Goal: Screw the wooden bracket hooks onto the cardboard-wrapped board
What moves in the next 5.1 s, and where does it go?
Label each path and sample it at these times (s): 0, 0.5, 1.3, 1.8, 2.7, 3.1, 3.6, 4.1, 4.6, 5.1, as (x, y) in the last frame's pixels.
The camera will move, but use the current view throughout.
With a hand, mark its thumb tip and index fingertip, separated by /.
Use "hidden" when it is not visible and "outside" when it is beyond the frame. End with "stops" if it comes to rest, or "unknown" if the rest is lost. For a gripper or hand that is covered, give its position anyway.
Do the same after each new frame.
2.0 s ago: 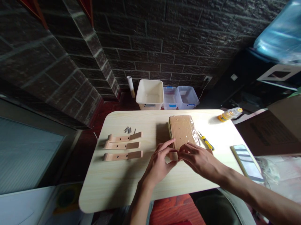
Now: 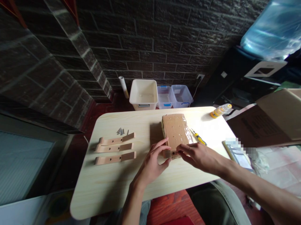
wooden bracket hook: (177, 153) (177, 153) (176, 153) (176, 153) (176, 154) (176, 155) (176, 153) (178, 153) (183, 153) (185, 153)
left hand: (169, 159)/(172, 150) (169, 158)/(172, 151) (169, 158)/(171, 151) (169, 158)/(172, 152) (168, 158)/(171, 153) (168, 158)/(172, 153) (172, 159)/(172, 151) (173, 159)/(173, 150) (175, 160)/(172, 145) (176, 156)/(176, 149)
right hand: (181, 155)/(177, 152) (178, 154)/(176, 156) (177, 157)/(174, 158) (177, 158)/(173, 158) (174, 159)/(174, 161) (174, 160)/(174, 161) (176, 158)/(175, 159) (180, 159)/(176, 156) (216, 146)/(214, 141) (205, 144)/(206, 141)

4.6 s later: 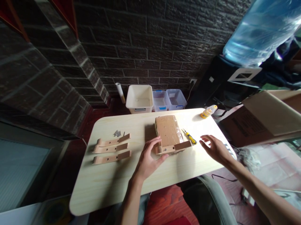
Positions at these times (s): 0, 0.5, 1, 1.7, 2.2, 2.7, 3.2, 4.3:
yellow and black screwdriver: (189, 136) (191, 136) (196, 131) (191, 137) (179, 143) (175, 145) (173, 146) (165, 147)
wooden bracket hook: (171, 148) (173, 148) (173, 147) (172, 148) (170, 148) (170, 149) (169, 150) (165, 151)
left hand: (165, 155)/(162, 141) (166, 151)/(165, 145) (166, 150)/(167, 150) (167, 152)/(166, 150) (167, 150)/(167, 150) (167, 151)/(167, 149) (166, 152)/(167, 150) (164, 152)/(165, 151)
right hand: (201, 142)/(200, 138) (193, 142)/(195, 139) (199, 134)/(198, 135) (192, 139)/(192, 136) (180, 146)/(179, 143) (174, 150)/(173, 146) (173, 151)/(171, 148) (167, 149)/(164, 146)

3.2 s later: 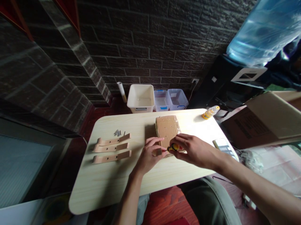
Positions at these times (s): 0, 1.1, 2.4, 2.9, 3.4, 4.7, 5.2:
yellow and black screwdriver: (173, 148) (165, 148) (167, 150) (167, 149) hidden hidden (166, 149)
right hand: (172, 153)/(170, 150) (167, 151)/(164, 148) (168, 152)/(167, 149) (167, 152)/(166, 146) (167, 149)/(167, 149) (168, 151)/(164, 147) (168, 152)/(167, 149)

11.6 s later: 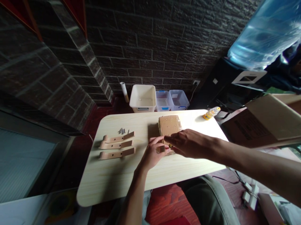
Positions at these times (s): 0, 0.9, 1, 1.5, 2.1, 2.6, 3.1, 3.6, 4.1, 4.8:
yellow and black screwdriver: (171, 146) (173, 147) (174, 147) (175, 148) (178, 148) (178, 160) hidden hidden hidden hidden
cardboard-wrapped board: (171, 134) (171, 134) (171, 134) (171, 134) (171, 134) (170, 141) (172, 155) (175, 162) stops
wooden bracket hook: (169, 149) (172, 151) (172, 151) (173, 153) (174, 151) (172, 160) (170, 175) (168, 175) stops
left hand: (169, 151)/(169, 149) (171, 156)/(169, 147) (171, 157)/(169, 147) (170, 159)/(159, 143) (164, 159)/(164, 156) (162, 169)/(163, 169) (165, 184)/(153, 165) (166, 182)/(161, 170) stops
right hand: (173, 148)/(167, 143) (175, 149)/(174, 143) (175, 149)/(174, 144) (176, 150)/(177, 144) (180, 150)/(180, 144) (182, 162)/(179, 154) (173, 182)/(169, 169) (176, 185)/(168, 171) (175, 186)/(168, 170) (174, 190)/(165, 171)

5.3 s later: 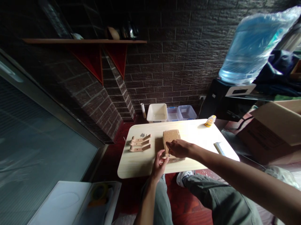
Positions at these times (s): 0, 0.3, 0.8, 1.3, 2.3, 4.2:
cardboard-wrapped board: (173, 145) (173, 145) (173, 145) (173, 145) (173, 145) (185, 149)
wooden bracket hook: (172, 157) (173, 158) (174, 158) (174, 158) (174, 158) (173, 150)
left hand: (167, 158)/(164, 151) (164, 155)/(165, 151) (165, 154)/(165, 151) (166, 155)/(166, 151) (169, 161)/(169, 158) (173, 162)/(170, 141)
right hand: (170, 152)/(169, 146) (170, 152)/(169, 147) (170, 152)/(169, 147) (171, 150)/(168, 147) (170, 150)/(169, 144) (174, 140)/(174, 137)

